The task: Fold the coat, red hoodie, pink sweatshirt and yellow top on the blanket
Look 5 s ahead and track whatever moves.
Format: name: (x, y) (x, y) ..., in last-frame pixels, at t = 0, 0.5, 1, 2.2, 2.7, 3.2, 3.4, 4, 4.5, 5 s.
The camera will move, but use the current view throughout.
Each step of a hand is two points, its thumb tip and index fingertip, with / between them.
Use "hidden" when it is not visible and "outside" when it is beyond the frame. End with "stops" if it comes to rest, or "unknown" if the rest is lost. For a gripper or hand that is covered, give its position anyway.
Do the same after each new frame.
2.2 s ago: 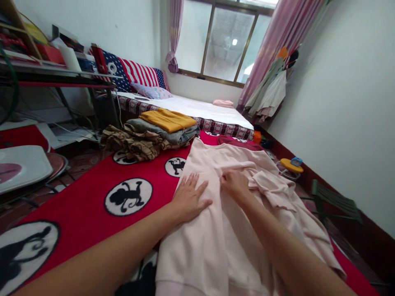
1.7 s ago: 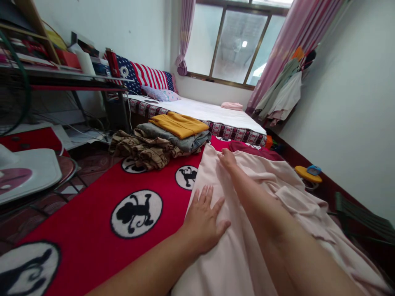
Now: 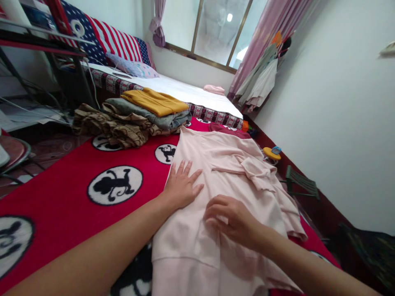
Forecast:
pink sweatshirt: (222, 193) (223, 199) (222, 193) (220, 200) (221, 197) (218, 200) (223, 204) (224, 188) (218, 195) (220, 199)

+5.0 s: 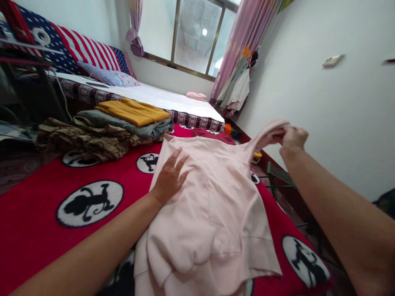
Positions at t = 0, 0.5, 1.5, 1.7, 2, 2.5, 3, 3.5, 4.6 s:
pink sweatshirt: (204, 201) (196, 200) (191, 202) (187, 199) (189, 196) (189, 199) (188, 209) (187, 205) (192, 196)
left hand: (187, 172)/(189, 157) (178, 174)/(183, 155) (167, 121)/(164, 124) (166, 155)/(167, 158) (199, 179)/(200, 167) (198, 180)/(198, 170) (196, 180)/(197, 178) (173, 187)/(178, 184) (212, 229)/(212, 234)
right hand: (257, 139)/(255, 139) (241, 212)/(243, 193) (231, 240)/(223, 217) (218, 205)/(215, 206) (209, 156)/(208, 147) (196, 155)/(199, 149) (220, 223)/(220, 218) (214, 231)/(219, 241) (227, 171)/(206, 177)

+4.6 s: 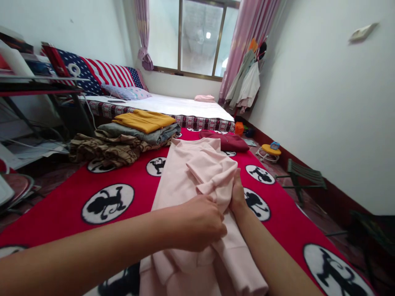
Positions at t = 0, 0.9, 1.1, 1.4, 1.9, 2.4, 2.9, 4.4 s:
pink sweatshirt: (196, 197) (196, 171) (199, 189) (200, 197) (200, 189) (200, 190) (197, 206) (195, 142)
left hand: (216, 231)/(216, 236) (227, 220)/(248, 223) (235, 242)/(243, 239) (193, 168)/(190, 157) (189, 170)/(189, 158) (184, 168)/(189, 168) (198, 176)/(202, 174) (175, 128)/(168, 124)
right hand: (231, 171)/(211, 177) (237, 167)/(233, 166) (225, 173)/(224, 168) (221, 185)/(217, 180) (219, 142)/(221, 143) (206, 148)/(206, 143) (213, 195)/(209, 182) (225, 131)/(233, 125)

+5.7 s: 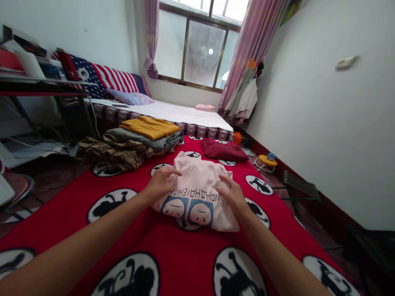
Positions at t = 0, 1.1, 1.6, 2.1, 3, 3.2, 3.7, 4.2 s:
pink sweatshirt: (197, 191) (197, 196) (197, 198) (198, 196) (222, 125) (224, 147) (224, 150) (226, 150)
left hand: (177, 180)/(183, 176) (197, 178)/(195, 166) (189, 173)/(183, 163) (180, 170)/(177, 162) (172, 158)/(174, 161) (173, 159)/(174, 161) (175, 166)/(177, 165) (172, 167)/(176, 162)
right hand: (217, 185)/(219, 175) (207, 180)/(211, 171) (208, 176)/(217, 170) unknown

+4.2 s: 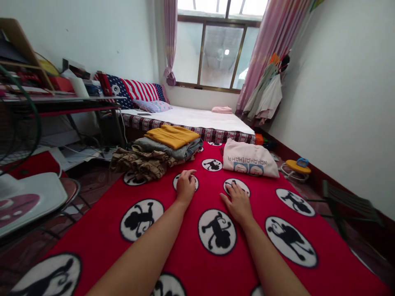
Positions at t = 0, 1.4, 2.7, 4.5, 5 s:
yellow top: (173, 136) (230, 231) (215, 176) (206, 231) (215, 218)
left hand: (193, 178)/(197, 172) (210, 270)/(212, 259) unknown
right hand: (222, 193)/(226, 186) (255, 184)/(239, 185) (289, 193)/(287, 186) (227, 195)/(227, 191) (273, 184)/(275, 189)

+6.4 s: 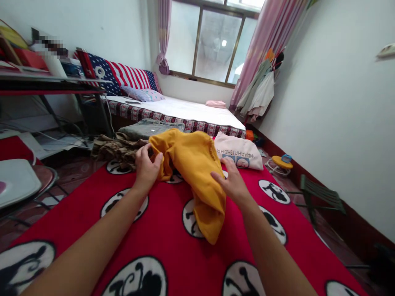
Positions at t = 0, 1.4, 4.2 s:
yellow top: (194, 169) (194, 183) (214, 181)
left hand: (162, 155)/(156, 145) (172, 175)/(171, 172) unknown
right hand: (211, 171)/(220, 158) (201, 182)/(205, 173) (221, 121)/(212, 124)

